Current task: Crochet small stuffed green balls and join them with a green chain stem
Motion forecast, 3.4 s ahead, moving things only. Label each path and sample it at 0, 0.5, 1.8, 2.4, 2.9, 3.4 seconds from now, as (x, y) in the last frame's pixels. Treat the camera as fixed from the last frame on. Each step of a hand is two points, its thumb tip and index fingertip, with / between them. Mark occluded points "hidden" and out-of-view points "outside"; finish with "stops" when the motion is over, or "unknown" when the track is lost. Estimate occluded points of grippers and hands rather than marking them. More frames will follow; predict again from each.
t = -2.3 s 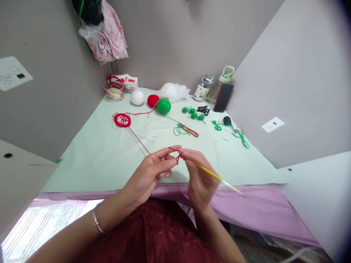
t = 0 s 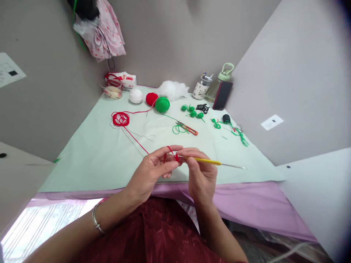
yellow-handled crochet hook: (208, 161) (202, 172) (220, 168) (195, 184) (190, 185) (189, 182)
left hand: (180, 160)/(181, 147) (177, 155)/(180, 147) (176, 155)/(179, 145) (178, 156)/(179, 147) (181, 159)/(181, 145) (179, 158)/(175, 139)
right hand: (190, 157)/(184, 156) (181, 161)/(177, 155) (196, 161)/(188, 157) (180, 164)/(174, 158) stops

